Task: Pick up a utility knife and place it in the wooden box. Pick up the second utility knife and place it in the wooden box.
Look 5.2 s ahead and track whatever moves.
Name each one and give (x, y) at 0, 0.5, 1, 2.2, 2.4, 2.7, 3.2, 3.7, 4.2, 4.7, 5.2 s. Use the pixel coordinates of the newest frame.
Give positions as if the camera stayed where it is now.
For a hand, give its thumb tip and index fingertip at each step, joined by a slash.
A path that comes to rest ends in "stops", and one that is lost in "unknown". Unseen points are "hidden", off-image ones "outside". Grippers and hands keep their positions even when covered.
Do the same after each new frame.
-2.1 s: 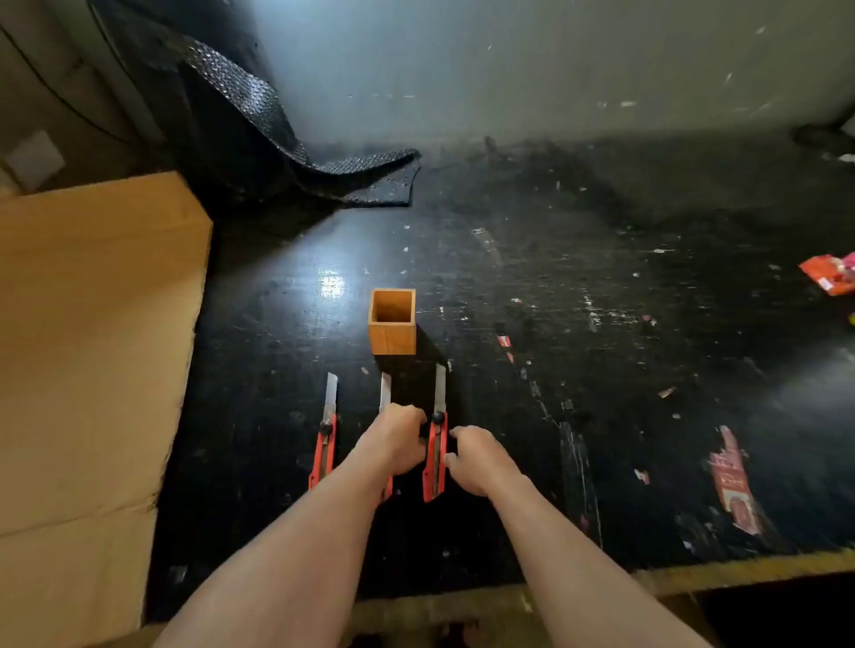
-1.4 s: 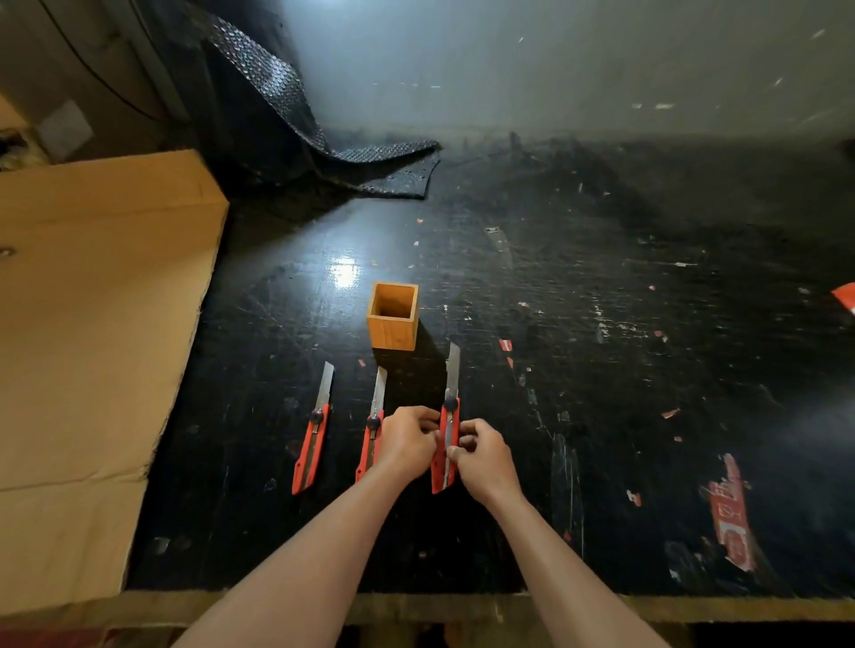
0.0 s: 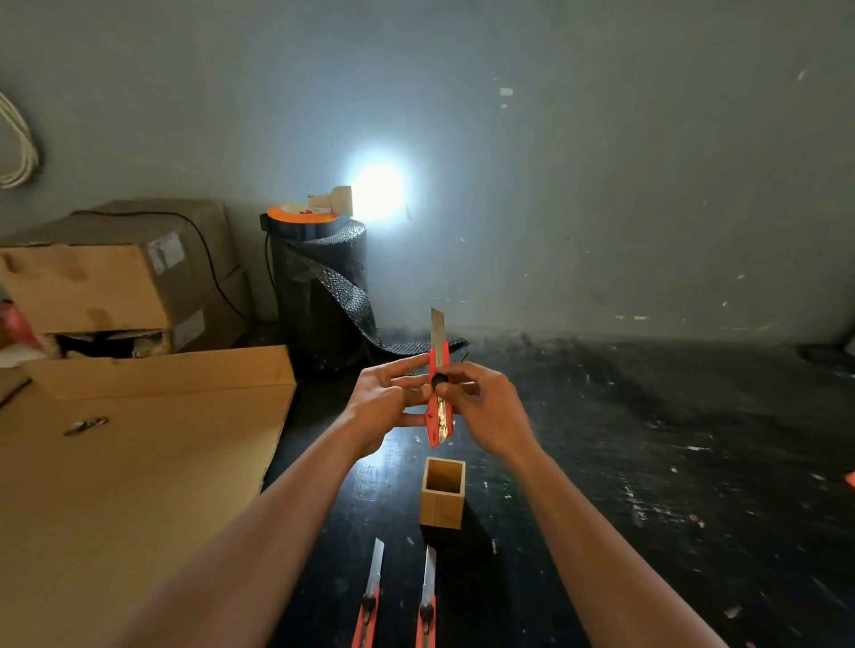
red utility knife: (440, 390) (438, 367) (446, 369) (451, 366) (447, 367) (444, 379) (457, 416) (453, 463) stops
left hand: (431, 394)/(438, 361) (430, 370)/(434, 341) (437, 370)/(441, 342) (441, 368)/(443, 338) (438, 371)/(440, 340) (433, 384)/(439, 353) (436, 435)/(433, 409) (436, 496)/(444, 460) (434, 494)/(429, 460) (423, 600)/(423, 574) outside/(434, 625)
right hand: (441, 382)/(436, 368) (440, 398)/(435, 382) (439, 402)/(448, 381) (440, 393)/(454, 383) (441, 391)/(455, 377) (444, 393)/(455, 371) (462, 414)/(462, 408) (458, 458)/(455, 457) (460, 465)/(462, 457) (442, 584)/(444, 562) outside/(431, 634)

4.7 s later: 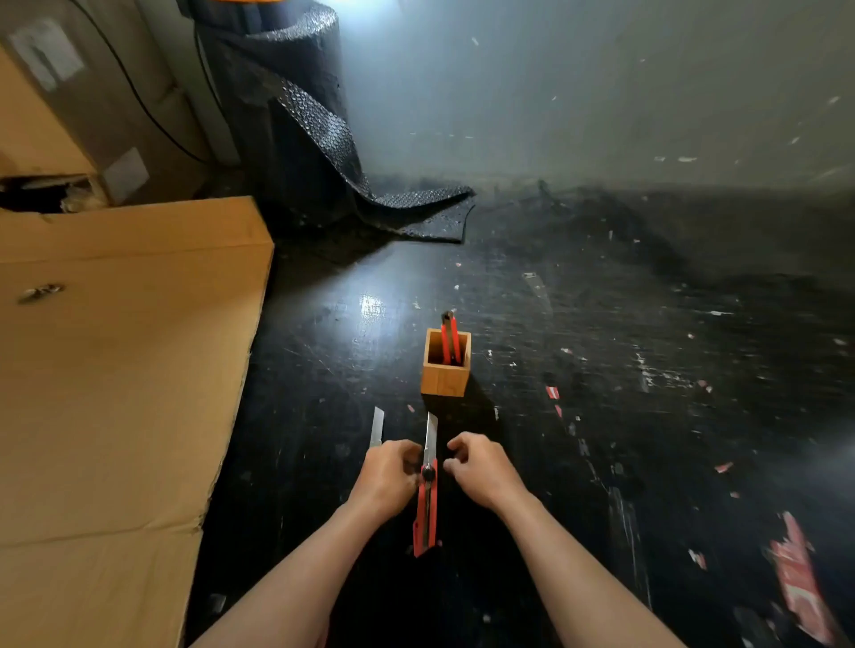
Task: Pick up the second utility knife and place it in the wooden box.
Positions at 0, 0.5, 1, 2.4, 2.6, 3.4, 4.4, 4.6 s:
red utility knife: (426, 498) (432, 508) (440, 439) (481, 231) (474, 231) (468, 219) (471, 225) (471, 235)
left hand: (426, 476)/(426, 451) (426, 517)/(437, 494) (429, 448)/(437, 420) (461, 251)/(471, 201) (458, 254)/(467, 204) (452, 244)/(461, 190) (459, 250)/(462, 196) (459, 262)/(464, 209)
right hand: (445, 460)/(447, 439) (438, 523)/(434, 501) (448, 454)/(447, 429) (487, 226)/(481, 207) (480, 247)/(475, 228) (458, 260)/(470, 245) (464, 268)/(477, 253) (463, 263)/(480, 259)

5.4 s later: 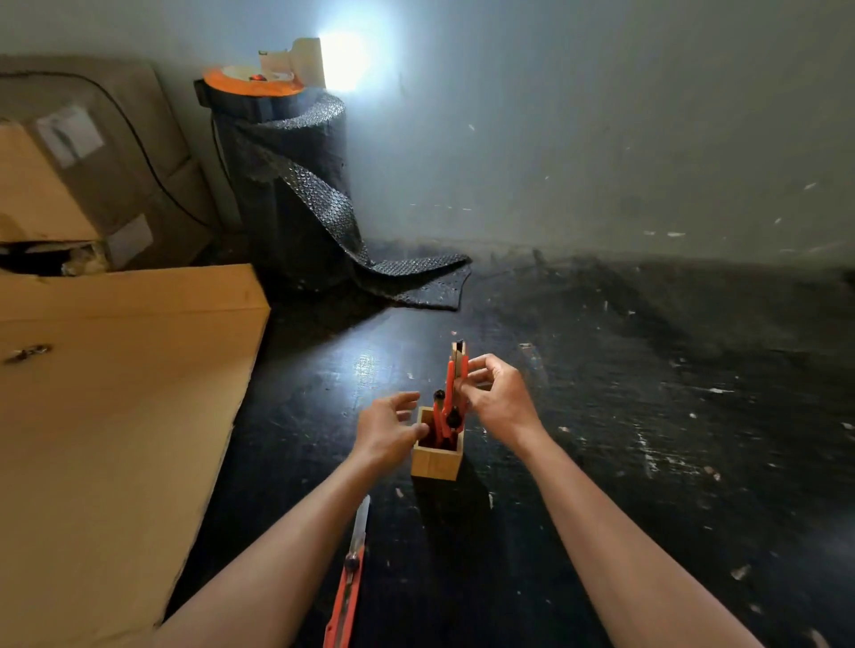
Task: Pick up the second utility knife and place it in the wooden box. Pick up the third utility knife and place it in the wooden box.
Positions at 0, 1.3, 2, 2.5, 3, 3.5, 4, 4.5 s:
red utility knife: (456, 387) (428, 425) stops
red utility knife: (346, 588) (346, 588) (322, 612) (334, 555) (398, 430) (450, 376) (460, 391) (464, 398)
left hand: (434, 427)/(420, 392) (382, 486)/(377, 459) (339, 611)/(347, 589) (352, 552)/(366, 512) (402, 424)/(414, 374) (413, 387)/(451, 335) (411, 403)/(455, 353) (431, 397)/(456, 355)
right hand: (457, 379)/(461, 376) (409, 472)/(411, 461) (341, 625)/(340, 592) (356, 562)/(361, 524) (424, 427)/(428, 386) (461, 320)/(447, 300) (462, 343)/(456, 322) (464, 362)/(460, 342)

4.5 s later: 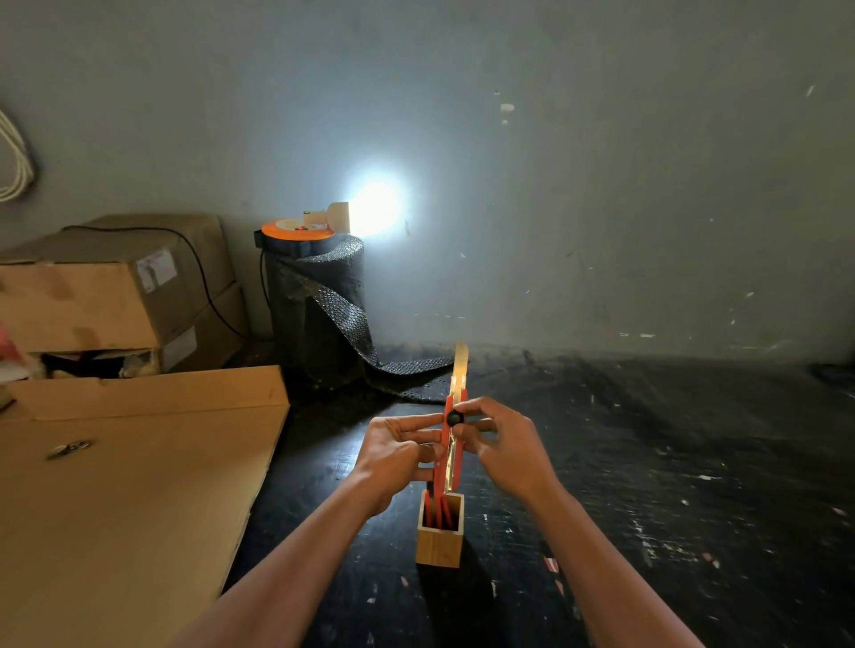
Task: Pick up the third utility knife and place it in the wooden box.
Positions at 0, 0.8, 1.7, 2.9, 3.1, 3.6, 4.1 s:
red utility knife: (452, 438) (450, 419) (437, 411) (439, 418) (441, 436) (450, 466) (451, 496)
left hand: (432, 458)/(450, 424) (433, 447)/(448, 410) (432, 434)/(440, 396) (429, 439)/(435, 404) (435, 457)/(439, 423) (430, 504)/(418, 474) (435, 530)/(424, 491)
right hand: (457, 429)/(453, 413) (452, 453)/(448, 439) (433, 451)/(442, 429) (440, 464)/(437, 446) (441, 449)/(449, 423) (452, 458)/(455, 454) (457, 495)/(453, 494)

